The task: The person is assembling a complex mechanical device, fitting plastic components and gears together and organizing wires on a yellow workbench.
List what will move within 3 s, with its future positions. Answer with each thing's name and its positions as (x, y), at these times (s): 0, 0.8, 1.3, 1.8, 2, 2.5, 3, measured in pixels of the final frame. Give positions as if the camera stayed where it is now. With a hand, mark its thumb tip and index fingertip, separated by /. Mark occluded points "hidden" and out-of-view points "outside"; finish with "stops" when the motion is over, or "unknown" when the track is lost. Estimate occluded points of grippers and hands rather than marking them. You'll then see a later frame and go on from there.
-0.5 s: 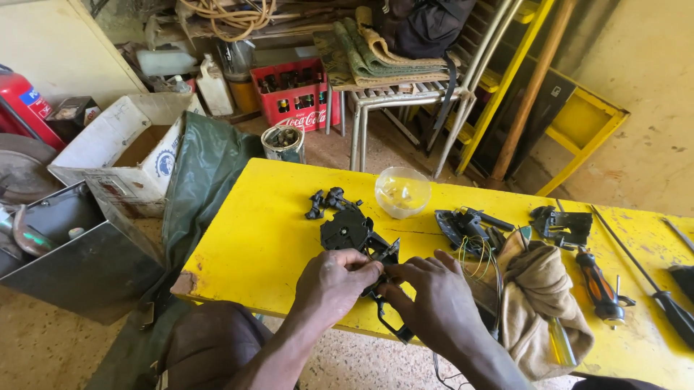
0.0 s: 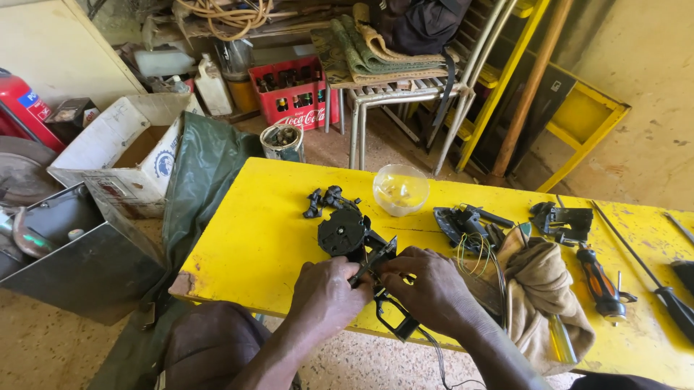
left hand: (372, 279)/(359, 292) (375, 272)/(377, 282) (339, 244)/(351, 270) (330, 241)/(329, 264) (332, 243)/(333, 261) (345, 250)/(340, 269) (347, 255)/(354, 266)
right hand: (386, 276)/(374, 271) (404, 290)/(382, 270) (393, 217)/(381, 188) (385, 220)/(376, 194) (387, 218)/(383, 200) (377, 230)/(388, 211) (409, 215)/(402, 213)

